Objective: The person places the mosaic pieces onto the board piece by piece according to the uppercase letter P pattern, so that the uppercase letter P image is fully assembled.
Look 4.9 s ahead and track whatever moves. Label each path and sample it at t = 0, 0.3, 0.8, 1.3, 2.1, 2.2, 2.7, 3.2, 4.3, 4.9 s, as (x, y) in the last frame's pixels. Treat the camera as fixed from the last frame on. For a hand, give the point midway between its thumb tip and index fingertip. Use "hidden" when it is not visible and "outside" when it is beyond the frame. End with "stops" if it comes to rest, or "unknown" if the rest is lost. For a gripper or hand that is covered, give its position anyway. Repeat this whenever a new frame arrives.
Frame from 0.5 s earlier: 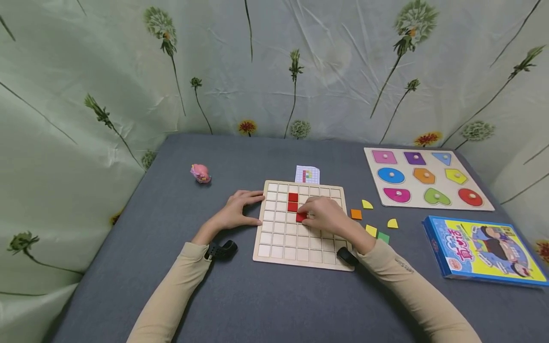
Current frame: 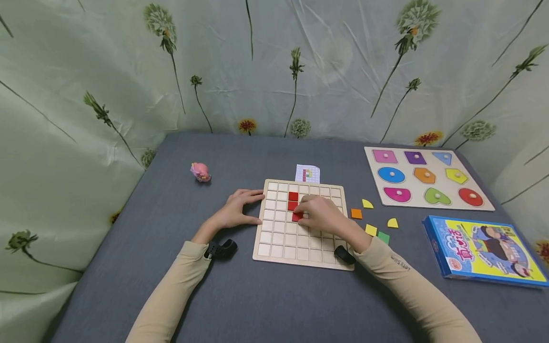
right hand: (294, 219) (292, 220) (288, 219) (297, 216) (327, 216) (330, 217) (346, 224) (359, 234) (369, 244) (366, 241)

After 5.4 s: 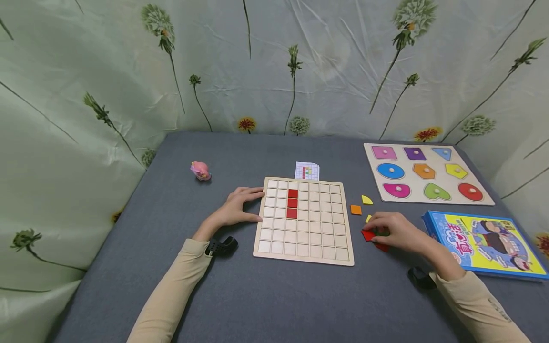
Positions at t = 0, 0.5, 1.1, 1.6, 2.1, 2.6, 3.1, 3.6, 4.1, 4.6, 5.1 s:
red square tile: (368, 234) (366, 233) (358, 231) (345, 230) (337, 228) (327, 227) (319, 227) (313, 227) (308, 225) (299, 225) (296, 225)
right hand: (366, 238) (363, 236) (354, 235) (343, 233) (332, 232) (323, 231) (315, 230) (309, 230) (304, 229) (294, 228) (291, 227)

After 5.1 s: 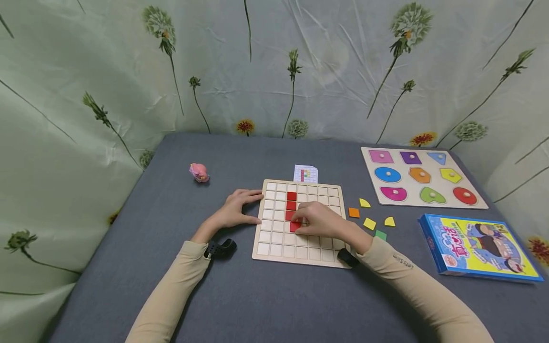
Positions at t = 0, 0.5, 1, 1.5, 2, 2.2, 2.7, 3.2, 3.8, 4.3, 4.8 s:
right hand: (290, 229) (287, 230) (290, 226) (310, 222) (328, 224) (335, 226) (350, 231) (365, 238) (377, 247) (380, 248) (373, 246)

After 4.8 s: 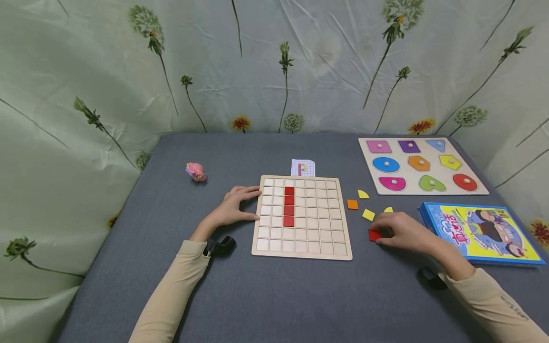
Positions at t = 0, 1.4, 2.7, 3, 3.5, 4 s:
red square tile: (374, 235) (342, 227) (308, 228) (304, 231) (298, 234) (294, 234)
right hand: (372, 239) (339, 231) (304, 232) (300, 234) (294, 236) (291, 236)

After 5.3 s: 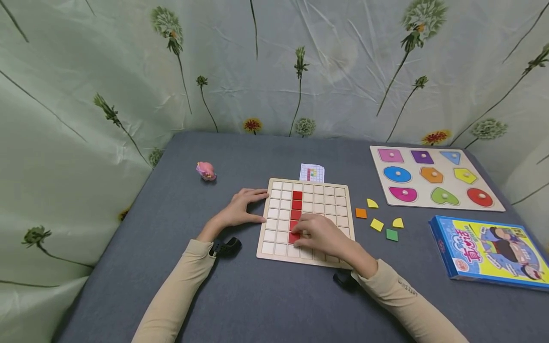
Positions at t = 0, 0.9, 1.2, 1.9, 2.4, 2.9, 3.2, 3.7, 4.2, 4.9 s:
orange square tile: (361, 213) (361, 213) (361, 213) (361, 213) (361, 211) (360, 212) (359, 213) (358, 210) (352, 207) (336, 203)
right hand: (290, 242) (312, 232) (323, 228) (346, 217) (359, 213) (359, 215) (358, 214) (358, 212) (350, 207) (334, 204)

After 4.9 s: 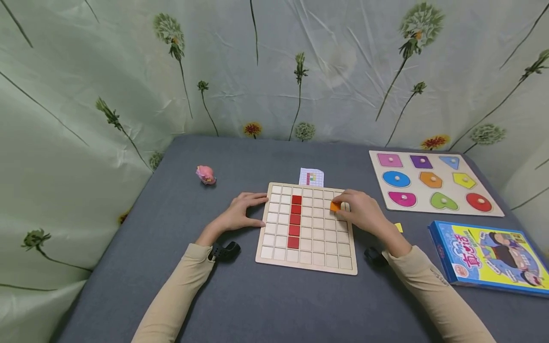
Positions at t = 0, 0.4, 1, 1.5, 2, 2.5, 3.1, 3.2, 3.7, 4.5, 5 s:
orange square tile: (335, 207) (328, 205) (317, 202) (313, 202) (309, 201) stops
right hand: (333, 207) (325, 207) (314, 204) (311, 203) (307, 203) (305, 202) (314, 201) (319, 203) (339, 209) (358, 216) (369, 224)

